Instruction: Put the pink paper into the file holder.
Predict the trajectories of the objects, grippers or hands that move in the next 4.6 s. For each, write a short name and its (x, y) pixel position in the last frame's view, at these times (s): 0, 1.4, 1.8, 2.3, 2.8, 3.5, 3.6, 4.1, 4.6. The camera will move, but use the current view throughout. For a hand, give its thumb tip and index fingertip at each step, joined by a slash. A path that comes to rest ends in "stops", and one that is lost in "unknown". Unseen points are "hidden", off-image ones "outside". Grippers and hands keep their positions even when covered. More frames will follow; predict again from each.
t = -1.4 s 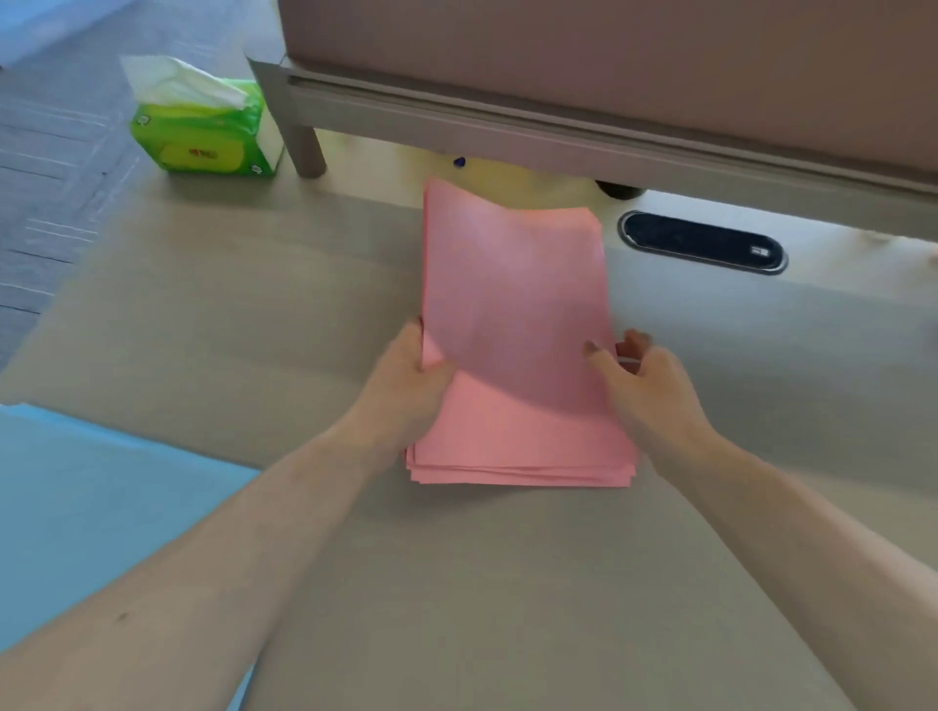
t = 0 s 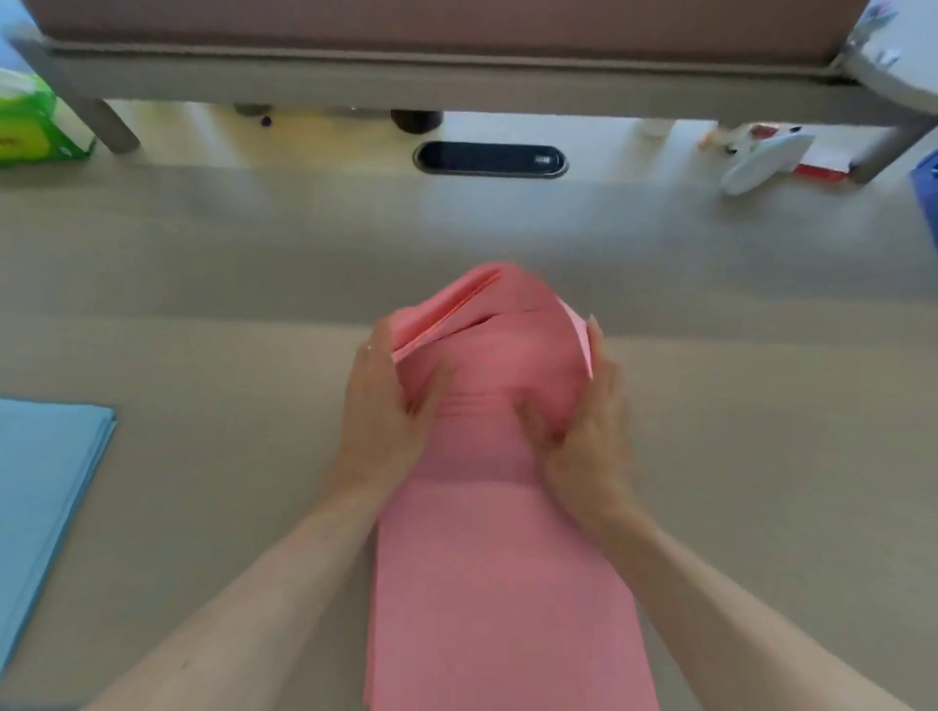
stack of pink paper: (495, 476) (486, 511) (485, 504) (470, 350) (486, 369) outside (546, 64) (520, 138) (517, 131)
left hand: (447, 353)/(399, 320) (447, 368)/(416, 325) (429, 490)/(434, 450) (424, 330)/(385, 303) (434, 348)/(402, 351) (423, 93)/(386, 2) (440, 145)/(391, 73) (459, 137)/(388, 95) outside
right hand: (529, 380)/(590, 312) (525, 557)/(607, 436) (522, 553)/(611, 436) (527, 354)/(550, 329) (509, 349)/(549, 346) (615, 110)/(697, 27) (582, 179)/(659, 100) (577, 181)/(644, 117) (565, 194)/(603, 147)

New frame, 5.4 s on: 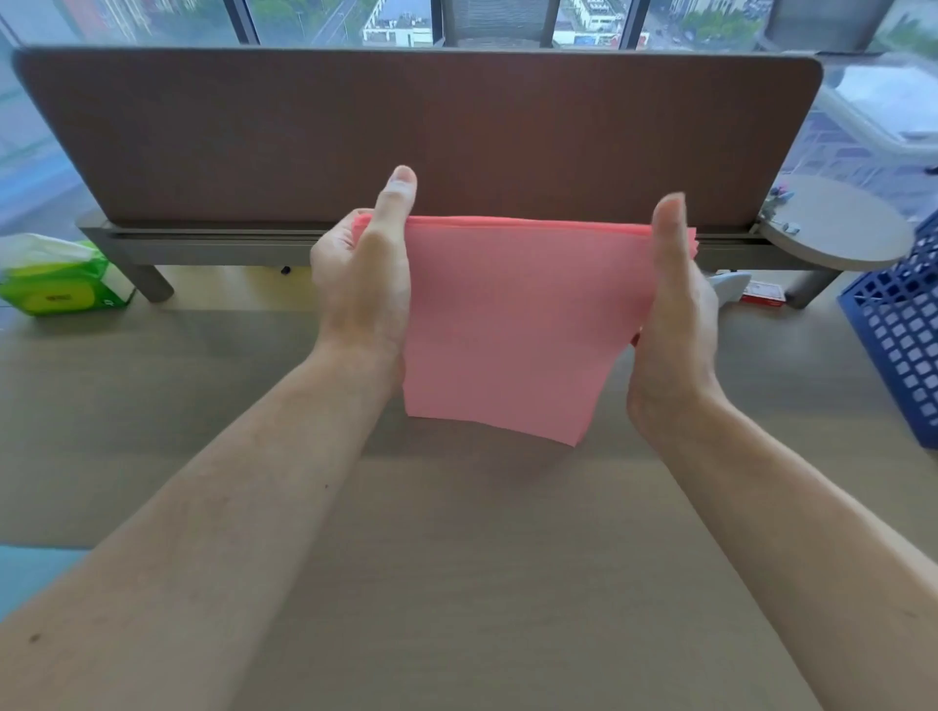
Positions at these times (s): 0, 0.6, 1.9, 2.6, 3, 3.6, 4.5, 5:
stack of pink paper: (513, 325) (500, 344) (508, 308) outside outside outside outside outside
left hand: (405, 174)/(400, 229) (365, 127)/(357, 240) (449, 346)/(445, 318) outside outside outside outside outside
right hand: (661, 199)/(638, 259) (529, 309)/(605, 277) (553, 370)/(563, 339) outside outside outside outside outside

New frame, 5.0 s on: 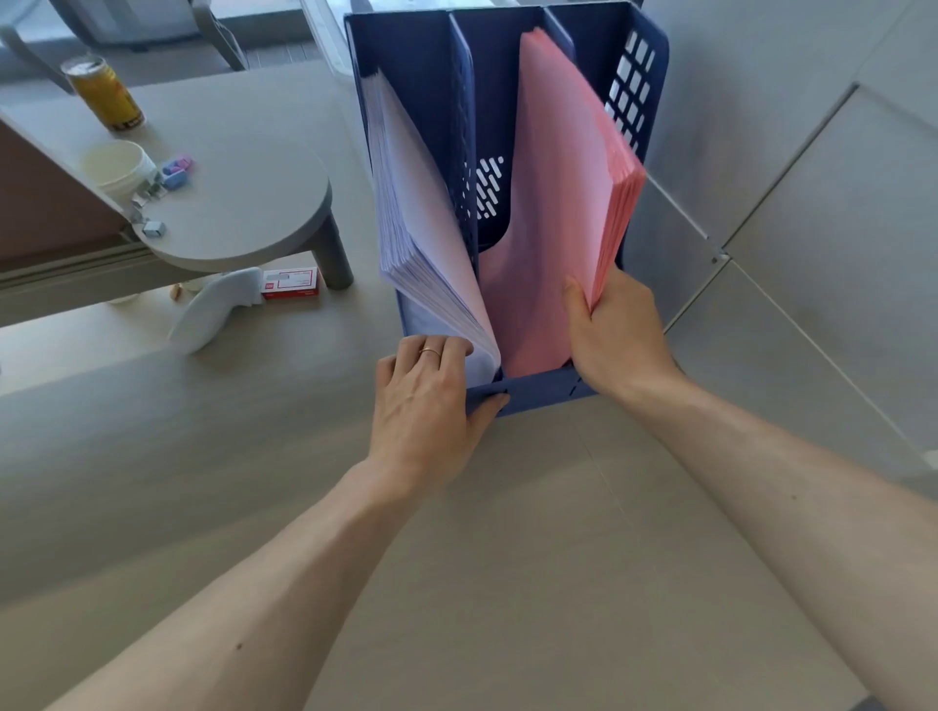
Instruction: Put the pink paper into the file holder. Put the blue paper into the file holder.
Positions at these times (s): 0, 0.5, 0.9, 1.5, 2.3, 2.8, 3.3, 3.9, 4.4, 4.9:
left hand: (498, 394)/(459, 369) (500, 393)/(459, 369) (436, 446)/(395, 342) outside outside unknown
right hand: (572, 270)/(563, 269) (577, 277)/(572, 314) (538, 451)/(580, 386) outside/(119, 582) outside outside outside outside outside outside

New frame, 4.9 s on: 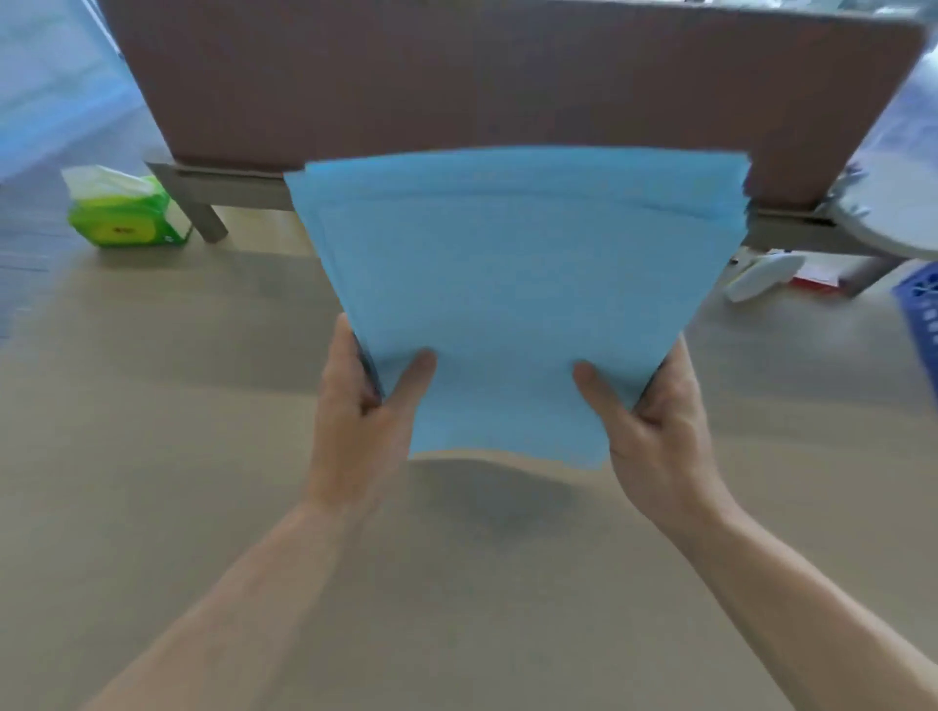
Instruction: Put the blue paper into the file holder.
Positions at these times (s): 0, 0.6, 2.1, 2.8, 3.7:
stack of blue paper: (513, 315) (545, 330) (561, 331) (552, 319) (538, 350)
left hand: (431, 355)/(407, 306) (454, 347)/(448, 310) (464, 190)/(502, 241) (465, 346)/(454, 303) (461, 392)/(463, 360)
right hand: (583, 362)/(610, 320) (603, 369)/(624, 334) (725, 219)/(661, 257) (618, 352)/(656, 309) (586, 417)/(606, 381)

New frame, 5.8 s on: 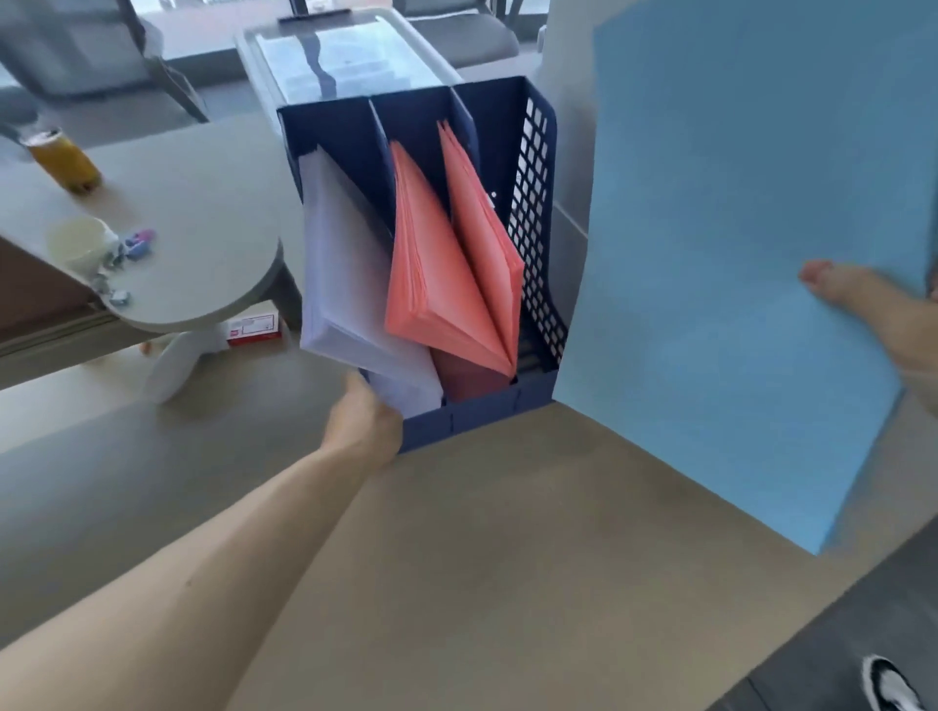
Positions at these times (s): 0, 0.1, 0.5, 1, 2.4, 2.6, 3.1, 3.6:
stack of blue paper: hidden hidden hidden (535, 219) (556, 245) stops

